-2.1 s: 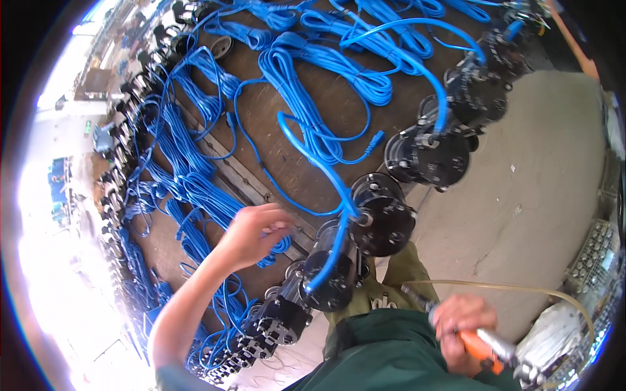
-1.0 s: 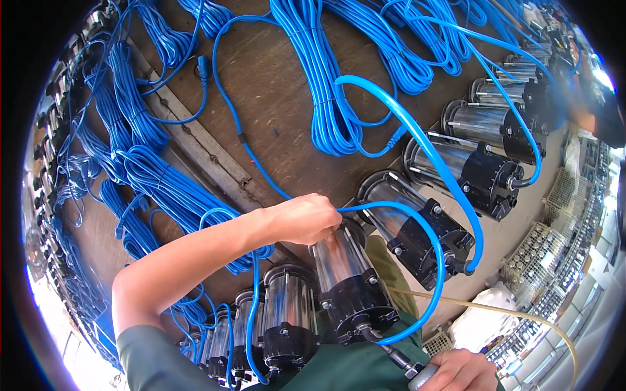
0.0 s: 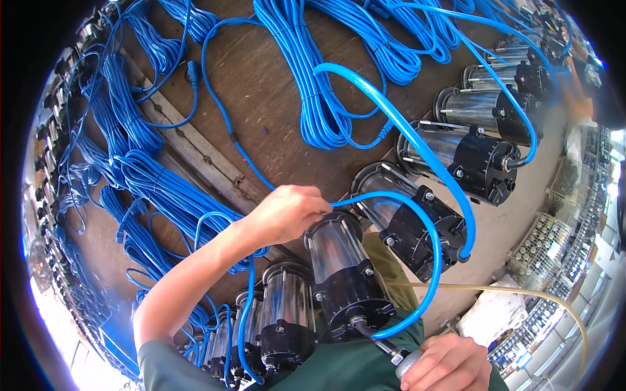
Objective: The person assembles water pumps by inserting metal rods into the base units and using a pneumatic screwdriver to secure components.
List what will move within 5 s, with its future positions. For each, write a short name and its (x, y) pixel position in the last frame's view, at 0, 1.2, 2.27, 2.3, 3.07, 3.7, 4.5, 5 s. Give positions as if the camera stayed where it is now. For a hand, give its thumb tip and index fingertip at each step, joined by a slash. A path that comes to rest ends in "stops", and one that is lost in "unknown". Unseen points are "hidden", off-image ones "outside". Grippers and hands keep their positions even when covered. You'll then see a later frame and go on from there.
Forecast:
orange and silver pneumatic screwdriver with air hose: (415, 368) (420, 362) (439, 363) (436, 366) (425, 366) (453, 360) (463, 357) (468, 357)
left hand: (318, 216)/(327, 207) (324, 218)/(325, 210) (322, 223)/(323, 221) (322, 223)/(323, 220) (337, 219)/(334, 213) (322, 226)/(340, 215) (321, 223)/(318, 220) (324, 226)/(320, 222)
right hand: outside outside outside outside outside/(453, 389) outside/(455, 383) outside/(455, 376) outside/(461, 372)

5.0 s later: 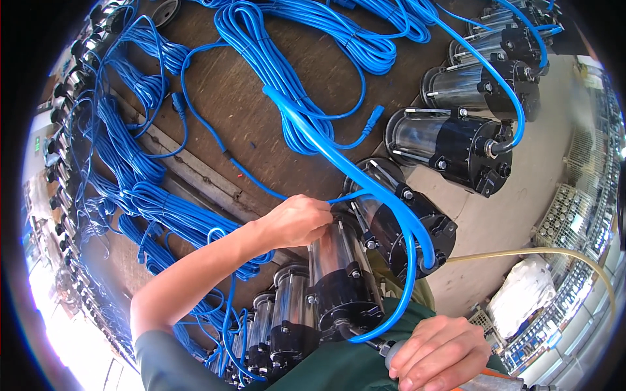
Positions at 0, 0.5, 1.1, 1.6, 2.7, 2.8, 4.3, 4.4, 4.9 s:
orange and silver pneumatic screwdriver with air hose: (440, 371) (445, 373) (451, 374) (453, 374) (458, 369) (456, 371) (420, 350) (422, 350) (431, 349)
left hand: (323, 228)/(318, 225) (310, 216)/(324, 205) (318, 229)/(318, 225) (319, 227)/(318, 223) (292, 239)/(321, 226) (293, 229)/(315, 216) (327, 220)/(323, 216) (322, 225)/(318, 220) (314, 228)/(311, 225)
right hand: outside/(428, 387) outside/(430, 389) outside/(436, 381) outside/(438, 381) (428, 383)/(433, 372) (426, 386)/(434, 373) outside/(452, 381) outside/(452, 379) outside/(450, 376)

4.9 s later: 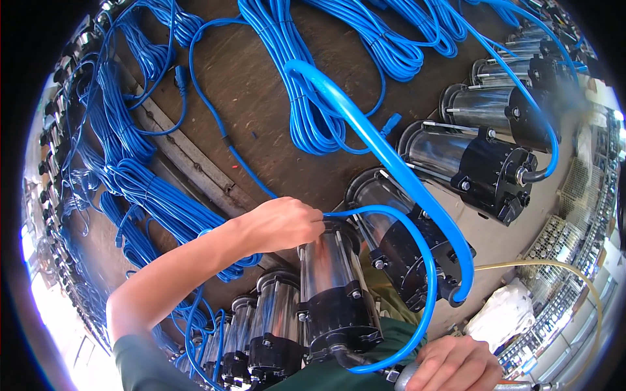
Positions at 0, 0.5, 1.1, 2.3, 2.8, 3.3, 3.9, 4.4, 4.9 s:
orange and silver pneumatic screwdriver with air hose: (435, 380) (438, 380) (440, 382) outside outside outside outside outside outside
left hand: (308, 235)/(305, 231) (308, 237)/(305, 232) (321, 224)/(322, 218) (375, 302)/(383, 291) (360, 229)/(361, 225) (362, 240)/(368, 241) (359, 238)/(364, 232) (366, 253)/(296, 276) (368, 250)/(303, 275)
right hand: outside outside outside outside outside outside (395, 382)/outside (390, 386)/outside (329, 380)/(306, 388)

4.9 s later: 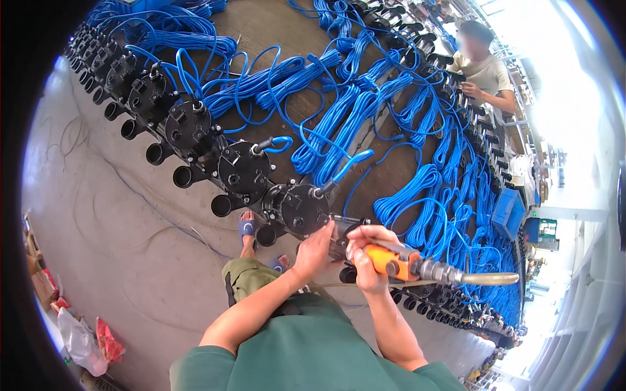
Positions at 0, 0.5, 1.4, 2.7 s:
orange and silver pneumatic screwdriver with air hose: (389, 262) (414, 268) (427, 236) (419, 233)
left hand: (339, 257)/(331, 220) (343, 264)/(340, 215) (339, 260)/(337, 210) (330, 245)/(324, 224)
right hand: (360, 249)/(365, 233) (384, 257)/(394, 235) (399, 219)/(411, 205) (405, 233)/(414, 225)

